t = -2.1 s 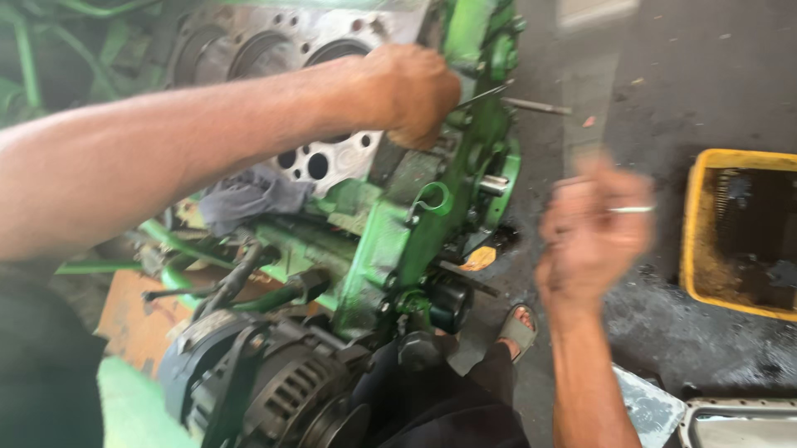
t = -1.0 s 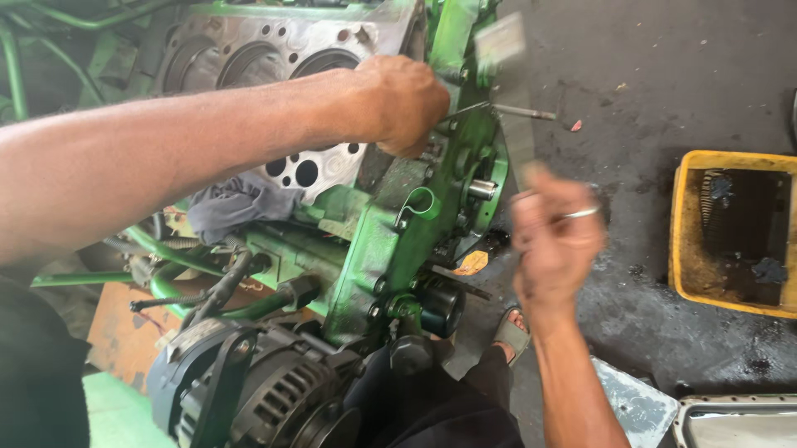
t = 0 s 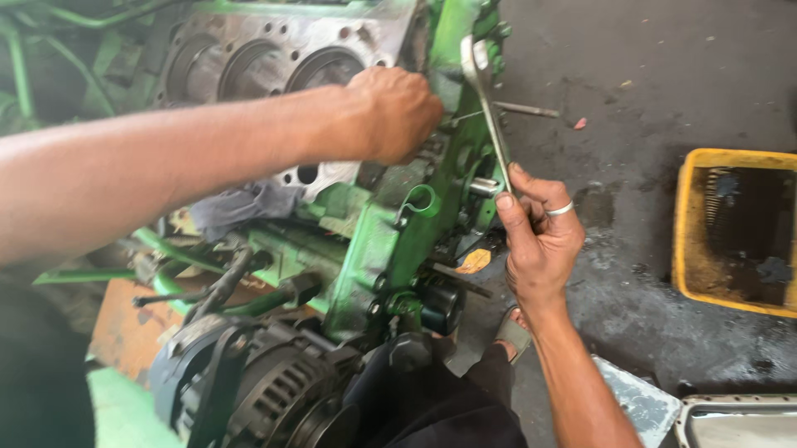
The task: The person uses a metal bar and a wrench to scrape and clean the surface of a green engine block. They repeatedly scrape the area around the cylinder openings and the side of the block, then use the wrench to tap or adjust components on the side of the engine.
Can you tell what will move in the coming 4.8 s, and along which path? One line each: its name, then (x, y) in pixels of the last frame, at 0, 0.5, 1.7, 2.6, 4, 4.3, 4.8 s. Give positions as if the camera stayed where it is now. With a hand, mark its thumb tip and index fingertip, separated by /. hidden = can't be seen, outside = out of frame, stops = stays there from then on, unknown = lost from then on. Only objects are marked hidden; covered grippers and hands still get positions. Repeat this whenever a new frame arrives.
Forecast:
silver open-end wrench: (494, 129) (508, 127) (462, 148) (457, 154) (499, 149) (521, 146) (490, 154)
flat metal scraper bar: (463, 117) (456, 104) hidden hidden hidden (412, 101) (412, 100)
left hand: (403, 140)/(403, 134) (400, 139)/(396, 132) (395, 141)/(388, 124) (374, 156)/(377, 132) (395, 141)/(389, 130) (393, 144)/(389, 130) (391, 152)/(377, 142)
right hand: (514, 196)/(523, 176) (527, 184)/(540, 172) (475, 199)/(490, 171) (471, 215)/(486, 180) (513, 224)/(529, 197) (527, 214)/(539, 196) (507, 205)/(515, 186)

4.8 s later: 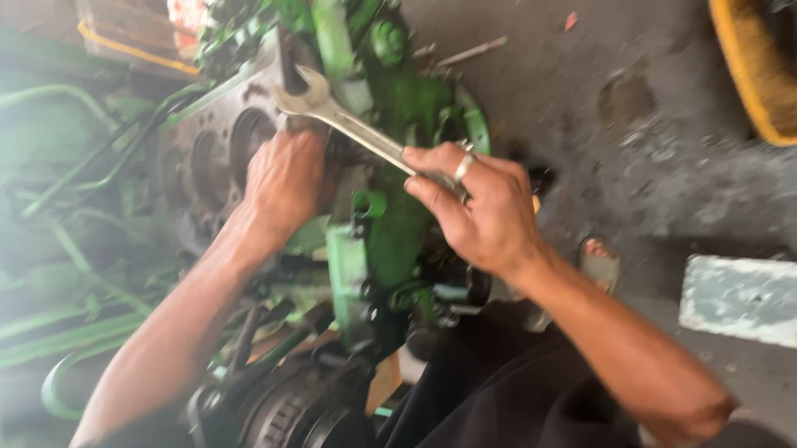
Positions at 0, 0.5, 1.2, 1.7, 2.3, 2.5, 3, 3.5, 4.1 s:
silver open-end wrench: (367, 137) (431, 92) (377, 195) (361, 226) (369, 228) (362, 220) (402, 179) (360, 228) (357, 223)
flat metal scraper bar: (327, 109) (329, 107) (248, 162) (259, 163) (262, 167) (262, 161) (256, 161) (257, 168) (260, 167)
left hand: (334, 164)/(319, 162) (339, 146)/(316, 143) (299, 151)/(294, 172) stops
right hand: (412, 173)/(411, 151) (466, 176)/(470, 139) (379, 241)/(377, 226) (372, 242)/(363, 246) (385, 239)/(358, 258) (381, 234)/(352, 253) (388, 230)/(355, 255) (373, 231)/(348, 267) (370, 225)/(343, 257)

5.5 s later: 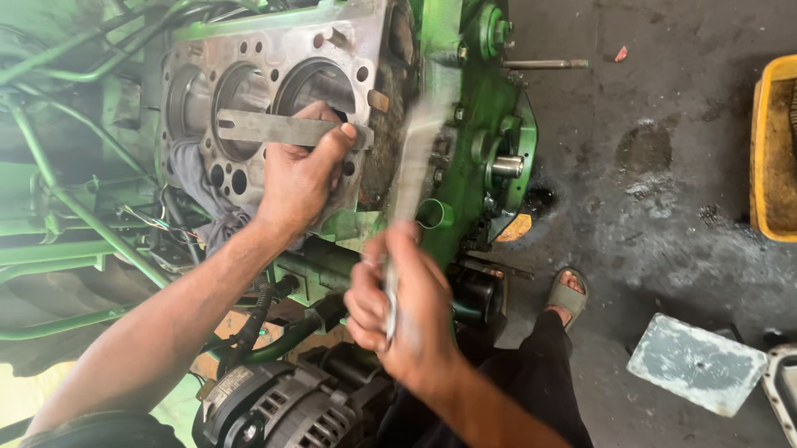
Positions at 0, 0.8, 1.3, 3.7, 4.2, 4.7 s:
silver open-end wrench: (405, 214) (415, 204) (431, 205) hidden hidden hidden
flat metal scraper bar: (293, 131) (286, 128) (285, 125) (278, 161) (308, 181) (293, 185)
left hand: (347, 127)/(335, 147) (343, 127)/(331, 150) (348, 124)/(336, 148) (346, 141)/(337, 159) (350, 151)/(338, 178) (349, 159)/(338, 181)

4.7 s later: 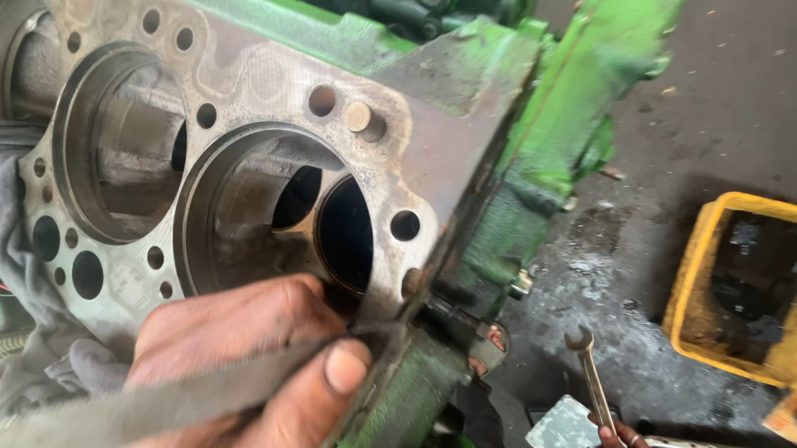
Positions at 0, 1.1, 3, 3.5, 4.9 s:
flat metal scraper bar: (187, 398) hidden outside outside (600, 438)

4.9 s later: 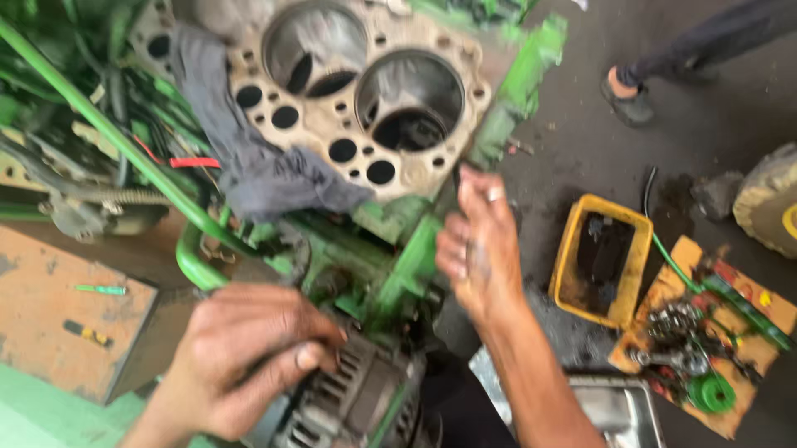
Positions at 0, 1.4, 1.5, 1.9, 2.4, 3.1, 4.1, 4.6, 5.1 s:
flat metal scraper bar: (460, 177) (477, 175) (480, 161) (471, 185) (456, 198) (449, 198) (443, 205) (443, 209) (448, 201)
left hand: (324, 345)/(333, 335) (334, 348)/(340, 330) (329, 353)/(336, 332) (328, 349)/(335, 327) (324, 335)/(330, 318) (320, 334)/(329, 319) (322, 331)/(331, 316) (321, 331)/(331, 314) (321, 336)/(327, 321)
right hand: (473, 172)/(469, 171) (484, 176)/(485, 169) (491, 168)/(492, 162) (481, 184)/(482, 182) (470, 187)/(466, 181) (459, 197)/(453, 188) (457, 204)/(449, 195) (456, 213)/(450, 203) (452, 215)/(449, 205)

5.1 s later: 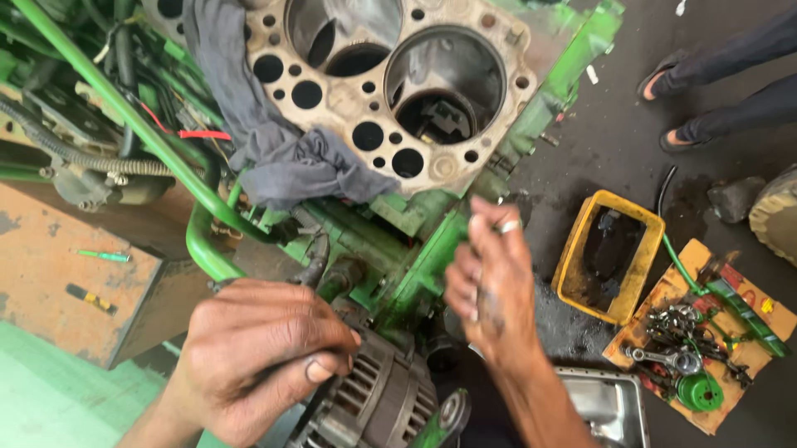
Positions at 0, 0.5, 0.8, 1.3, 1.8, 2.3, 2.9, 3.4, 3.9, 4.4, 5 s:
flat metal scraper bar: (471, 209) (473, 203) (474, 200) (479, 194) (482, 193) (478, 187) (486, 178) (503, 163) (515, 148) (526, 145) (525, 144)
left hand: (336, 358)/(343, 342) (331, 347)/(341, 331) (330, 344)/(339, 331) (328, 349)/(338, 335) (329, 345)/(339, 331) (327, 339)/(337, 327) (325, 339)/(335, 328) (326, 343)/(336, 330) (328, 335)/(337, 327) (332, 330)/(345, 320) (331, 337)/(343, 327)
right hand: (474, 225)/(471, 213) (472, 221)/(466, 209) (472, 217)/(468, 204) (483, 208)/(478, 196) (488, 201)/(483, 189) (481, 205)/(477, 193) (489, 188)/(483, 180) (504, 172)/(500, 159) (516, 157)/(512, 151) (524, 158)/(523, 152) (529, 159)/(527, 153)

